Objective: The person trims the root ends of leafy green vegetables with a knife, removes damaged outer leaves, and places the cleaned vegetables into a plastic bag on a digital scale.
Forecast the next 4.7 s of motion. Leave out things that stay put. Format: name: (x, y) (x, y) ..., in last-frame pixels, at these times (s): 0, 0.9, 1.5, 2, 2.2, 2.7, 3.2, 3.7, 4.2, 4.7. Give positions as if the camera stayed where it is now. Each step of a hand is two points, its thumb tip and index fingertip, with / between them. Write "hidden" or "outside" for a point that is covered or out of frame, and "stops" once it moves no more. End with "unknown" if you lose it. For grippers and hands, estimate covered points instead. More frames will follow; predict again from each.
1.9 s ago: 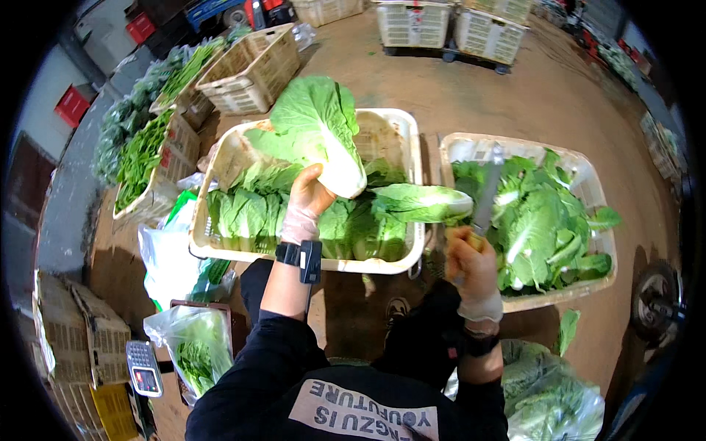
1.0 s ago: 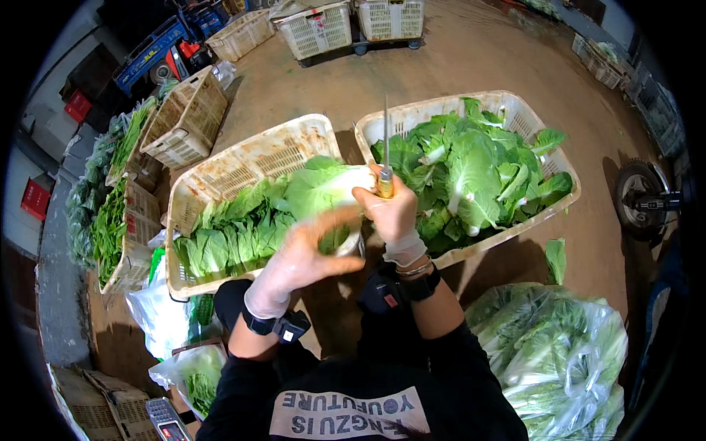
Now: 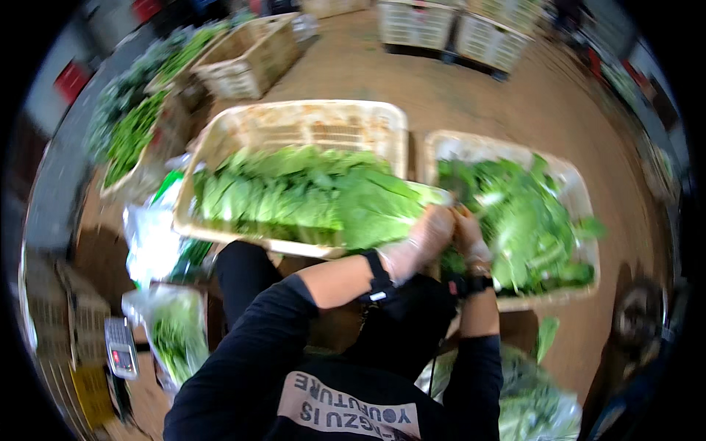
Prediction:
knife with yellow handle: (457, 198) (511, 222) (496, 231) (499, 210) (461, 170) (572, 190) (540, 203) (555, 208) (569, 213) (598, 219)
leafy cabbage head: hidden (346, 165) (370, 185) (334, 163) (319, 122) (489, 187) (492, 213) (494, 209) (479, 222) (519, 250)
left hand: (437, 222)/(437, 218) (347, 135)/(345, 136) (375, 165)/(361, 162) (332, 154)/(326, 128) (324, 127)/(328, 85) (497, 193)/(536, 137) (510, 218)/(524, 179) (511, 214)/(524, 175) (498, 230)/(520, 212) (549, 219)/(553, 194)
right hand: (446, 206)/(442, 203) (495, 242)/(493, 237) (480, 262)/(483, 260) (480, 243)/(482, 234) (443, 198)/(447, 184) (510, 208)/(533, 180) (531, 240)/(540, 236) (545, 262)/(547, 265) (555, 224)/(562, 197) (551, 237)/(550, 218)

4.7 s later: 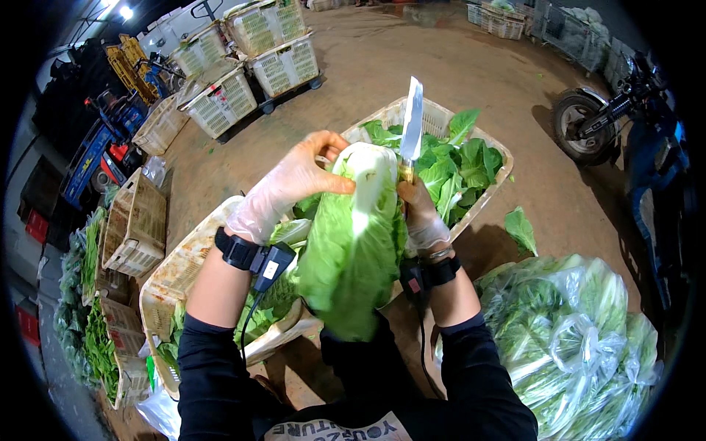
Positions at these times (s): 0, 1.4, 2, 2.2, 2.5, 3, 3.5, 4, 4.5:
knife with yellow handle: (411, 130) (325, 194) (415, 152) (381, 186) (341, 229) (334, 248) (334, 248) hidden hidden
leafy cabbage head: (285, 273) (285, 273) (285, 273) (285, 273) (285, 273) (285, 273) (281, 256) (233, 280) outside
leafy cabbage head: (275, 240) (275, 240) (275, 240) (275, 240) (275, 240) (275, 240) (278, 239) (208, 271) outside
leafy cabbage head: (355, 232) (306, 261) (267, 313) (297, 287) (309, 284) (301, 286) (302, 280) (275, 279) outside
left hand: (350, 187)/(348, 160) (302, 245)/(325, 213) (278, 316)/(289, 285) (318, 288)/(320, 262) (330, 288)/(323, 258) (323, 284)/(315, 257) (300, 225)/(289, 213) (209, 278)/(211, 255) outside
right hand: (390, 187)/(381, 172) (346, 224)/(344, 209) (401, 166)/(413, 152) (366, 205)/(376, 198) (364, 244)/(371, 240) (340, 270)/(351, 272) (329, 273)/(319, 271) (291, 254)/(285, 252) outside

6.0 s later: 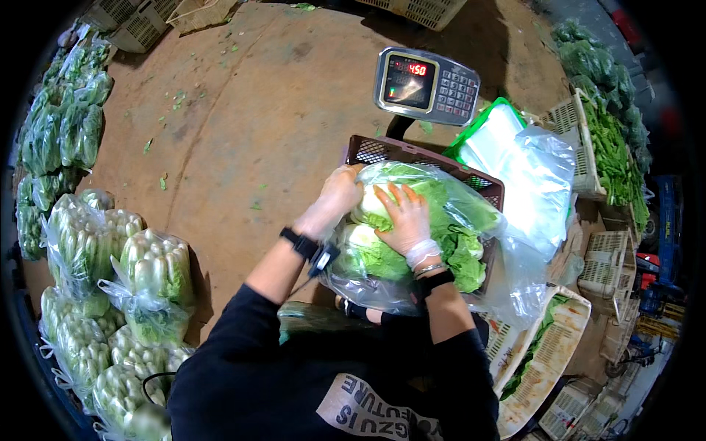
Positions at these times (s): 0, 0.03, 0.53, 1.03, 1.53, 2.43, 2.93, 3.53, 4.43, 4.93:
leafy cabbage head: (403, 187) (405, 189) (409, 191) (409, 192) (406, 188) (387, 191) (387, 191) (387, 191) hidden hidden
clear plastic bag: (408, 234) (410, 236) (412, 238) (419, 236) (416, 232) (409, 231) (402, 231) (534, 247) stops
left hand: (362, 183)/(362, 177) (364, 180)/(364, 173) (350, 116)/(348, 126) (366, 168)/(366, 172) (360, 156)/(357, 150) (311, 176)/(305, 168) (315, 160)/(314, 171) (352, 180)/(358, 142) (401, 396)/(419, 358) (537, 398)/(529, 396)
right hand: (381, 231)/(379, 190) (382, 232)/(379, 192) (385, 235)/(378, 201) (386, 242)/(378, 211) (381, 233)/(376, 197) (365, 223)/(380, 176) (361, 234)/(371, 183) (372, 228)/(387, 185) (543, 409)/(556, 393) (508, 414)/(506, 410)

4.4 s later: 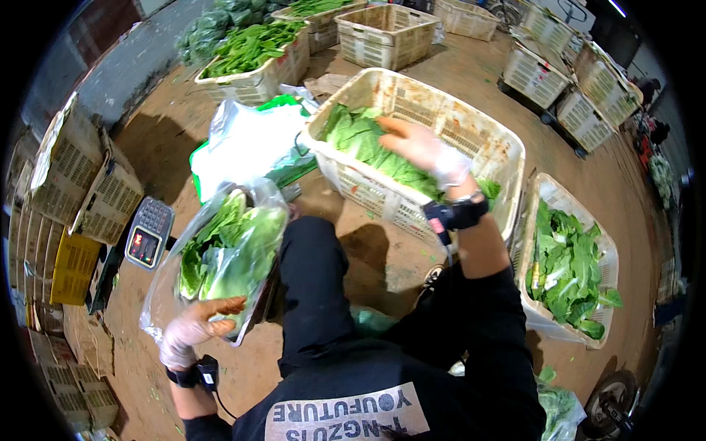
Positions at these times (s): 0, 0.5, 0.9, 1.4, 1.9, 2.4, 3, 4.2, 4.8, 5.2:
leafy cabbage head: hidden (456, 165) (456, 165) (453, 161) (461, 150) (489, 106) (496, 160) (544, 163) (394, 122) (426, 119)
leafy cabbage head: hidden (431, 146) (431, 146) (431, 146) (429, 149) (446, 109) (418, 152) stops
leafy cabbage head: hidden hidden (418, 130) (407, 146) (422, 132) (432, 88) (424, 156) hidden hidden hidden
left hand: (235, 329)/(240, 302) (412, 139)/(415, 149) (418, 127)/(411, 133) (431, 142)/(416, 136) (438, 133)/(429, 122) (445, 94)/(454, 81) (457, 155)/(453, 146) (486, 157)/(499, 141) (333, 107)/(365, 102) (384, 112)/(400, 117)
right hand: (384, 140)/(383, 120) (487, 162)/(484, 164) (462, 159)/(469, 172) (448, 159)/(457, 169) (458, 149)/(462, 155) (479, 124)/(503, 124) (483, 176)/(526, 177) (552, 206)/(553, 201) (431, 177)/(438, 189) (441, 146)/(444, 147)

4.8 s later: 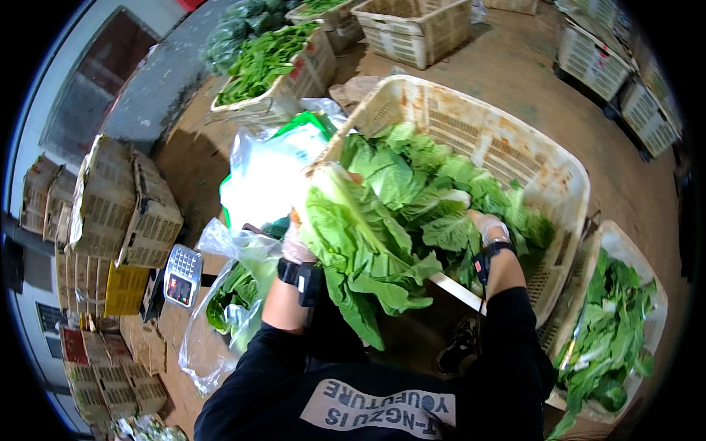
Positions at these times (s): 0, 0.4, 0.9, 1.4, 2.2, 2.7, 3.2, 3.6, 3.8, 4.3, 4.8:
knife with yellow handle: (567, 353) (567, 353) (567, 353) (567, 353) (614, 327) (618, 301) (625, 321) (642, 350) (620, 358) (615, 342) hidden
leafy cabbage head: (353, 243) (384, 253) (451, 308) (497, 349) (599, 325) (552, 321) (539, 310) (575, 338) (609, 322) (607, 338) (606, 341)
left hand: (282, 213)/(342, 172) (347, 215)/(395, 184) (457, 322)/(486, 291) (504, 348)/(533, 333) (602, 341)/(613, 311) (557, 333)/(572, 293) (544, 327)/(554, 282) (579, 354)/(605, 310) (606, 347)/(636, 296) (607, 354)/(624, 335) (598, 359)/(624, 321)
right hand: (469, 211)/(479, 222) (471, 193)/(478, 186) (495, 310)/(504, 273) (620, 359)/(638, 343) (598, 348)/(601, 349) (616, 310)/(619, 309) (620, 346)/(627, 334) (627, 362)/(628, 366) (614, 360)/(615, 364) (604, 368)/(611, 370) (592, 383)/(587, 385)

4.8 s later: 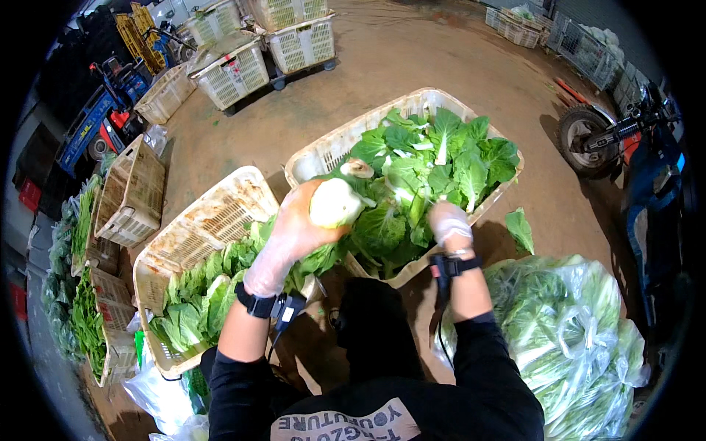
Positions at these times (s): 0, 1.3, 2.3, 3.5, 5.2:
knife with yellow handle: hidden (229, 226) (197, 293) (221, 277) (222, 283)
leafy cabbage head: (328, 220) (221, 309) (232, 330) (264, 336) (286, 353)
left hand: (345, 231)/(325, 191) (171, 314)/(182, 296) (247, 333)/(208, 291) (252, 322)/(246, 290) (270, 353)/(271, 334)
right hand: (430, 215)/(434, 219) (238, 275)/(243, 262) (232, 327)/(211, 285) (253, 307)/(244, 276) (261, 324)/(250, 308)

